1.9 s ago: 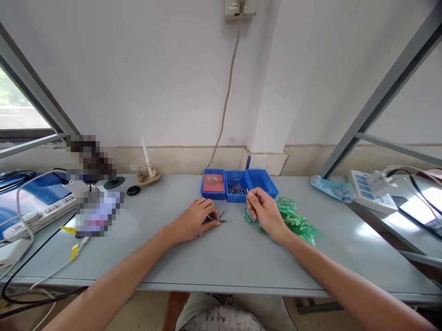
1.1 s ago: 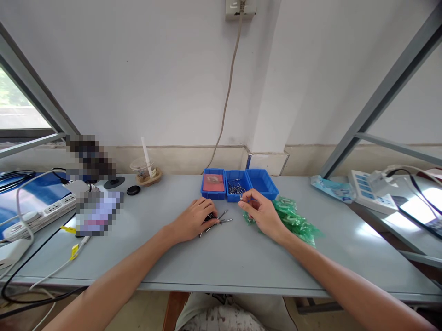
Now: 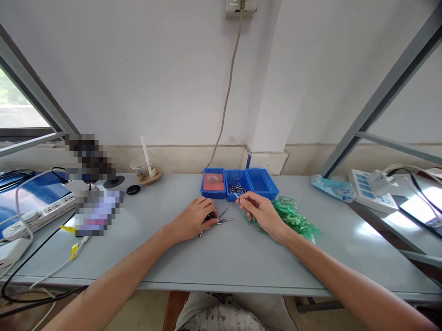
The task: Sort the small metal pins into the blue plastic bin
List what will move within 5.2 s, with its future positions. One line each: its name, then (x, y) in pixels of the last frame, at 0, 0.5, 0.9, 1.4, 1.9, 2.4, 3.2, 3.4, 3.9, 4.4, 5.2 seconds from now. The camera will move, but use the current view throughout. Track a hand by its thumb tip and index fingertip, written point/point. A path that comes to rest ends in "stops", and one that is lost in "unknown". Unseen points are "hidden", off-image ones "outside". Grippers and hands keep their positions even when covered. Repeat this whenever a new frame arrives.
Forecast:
small metal pin: (222, 214) (222, 214) (222, 214) (222, 214) (222, 214) (222, 214) (226, 216) (229, 212) (231, 209) (232, 208) (236, 206)
right hand: (240, 200)/(238, 204) (243, 196)/(243, 202) (237, 203)/(242, 204) (244, 194)/(245, 203) (248, 191)/(244, 195) (232, 220)/(226, 213) (233, 217)/(232, 220) (235, 214)/(234, 216) (236, 210)/(235, 212) (235, 208)/(235, 211) (235, 204)/(237, 208)

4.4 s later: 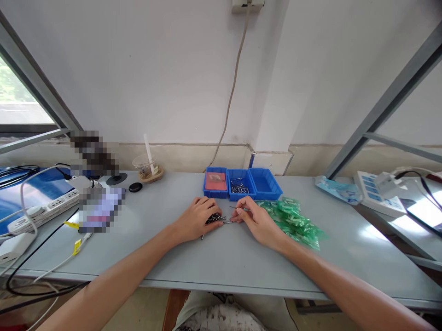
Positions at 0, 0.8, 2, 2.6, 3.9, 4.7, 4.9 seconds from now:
small metal pin: (235, 208) (239, 206) (241, 201) (238, 203) (238, 201) (242, 196) (243, 199)
right hand: (238, 208)/(238, 211) (238, 204)/(240, 208) (243, 201)/(245, 201) (239, 204)/(244, 205) (242, 203)/(242, 206) (244, 198)/(244, 202) (242, 200)/(246, 202)

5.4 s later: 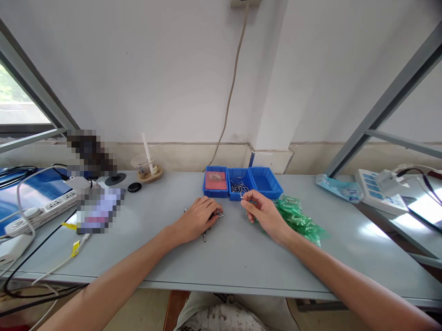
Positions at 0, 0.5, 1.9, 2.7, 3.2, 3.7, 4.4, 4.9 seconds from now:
left hand: (218, 215)/(221, 215) (218, 213)/(222, 212) (219, 209)/(220, 208) (217, 206)/(222, 203) (215, 204)/(223, 197) (214, 203)/(222, 198) (212, 202)/(221, 200) (214, 204)/(220, 204)

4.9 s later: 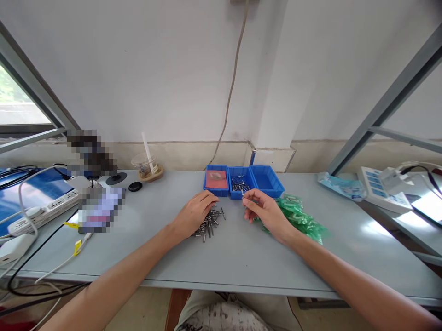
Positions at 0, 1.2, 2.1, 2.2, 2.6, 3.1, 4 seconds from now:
small metal pin: (243, 196) (238, 200) (231, 213) (232, 213) (231, 208) (244, 203) (249, 199)
left hand: (214, 202)/(220, 203) (215, 206)/(217, 207) (224, 215)/(230, 212) (225, 216)/(231, 213) (224, 212)/(228, 205) (225, 219)/(224, 214) (224, 223)/(221, 216)
right hand: (243, 199)/(245, 201) (241, 204)/(244, 205) (233, 216)/(233, 218) (234, 214)/(234, 213) (236, 210)/(239, 214) (247, 202)/(253, 205) (248, 196)/(251, 199)

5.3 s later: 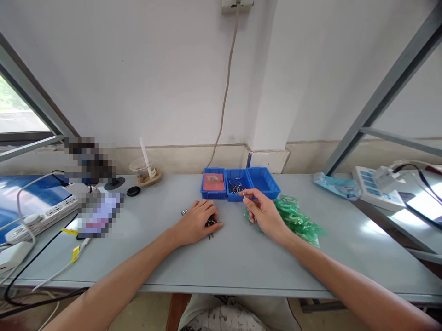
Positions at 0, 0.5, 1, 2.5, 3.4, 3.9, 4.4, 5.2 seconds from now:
small metal pin: hidden hidden hidden hidden hidden (222, 219) (230, 215) (236, 202)
left hand: (222, 224)/(215, 222) (222, 224)/(215, 221) (222, 224)/(215, 221) (219, 224)/(213, 214) (216, 217)/(215, 214) (212, 241)/(213, 208) (215, 235)/(216, 206) (220, 231)/(226, 211)
right hand: (243, 197)/(241, 197) (243, 198)/(237, 202) (241, 202)/(235, 196) (231, 233)/(219, 227) (230, 233)/(219, 230) (234, 224)/(224, 223) (237, 213)/(236, 218) (243, 202)/(238, 205)

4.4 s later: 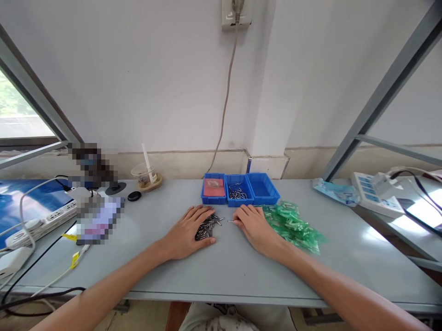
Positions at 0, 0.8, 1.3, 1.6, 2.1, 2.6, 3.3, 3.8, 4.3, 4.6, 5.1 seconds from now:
small metal pin: (230, 221) (236, 207) (235, 209) (235, 209) (235, 208) (235, 206) (245, 197) hidden hidden hidden hidden
small metal pin: hidden hidden (222, 226) (222, 226) (222, 226) (222, 226) (222, 226) (222, 226) (223, 225) (231, 217) (237, 204)
left hand: (215, 241)/(216, 211) (220, 237)/(226, 217) (220, 237)/(220, 224) (219, 236)/(216, 227) (219, 233)/(214, 227) (218, 232)/(217, 223) (218, 231)/(218, 218) (218, 232)/(216, 224) stops
right hand: (237, 218)/(236, 224) (243, 207)/(238, 211) (242, 209)/(237, 212) (241, 209)/(238, 213) (240, 212)/(239, 212) (239, 207)/(236, 215) (246, 196)/(245, 205) (229, 229)/(229, 233) (232, 225)/(231, 228) (238, 212)/(241, 216) (241, 203)/(238, 204)

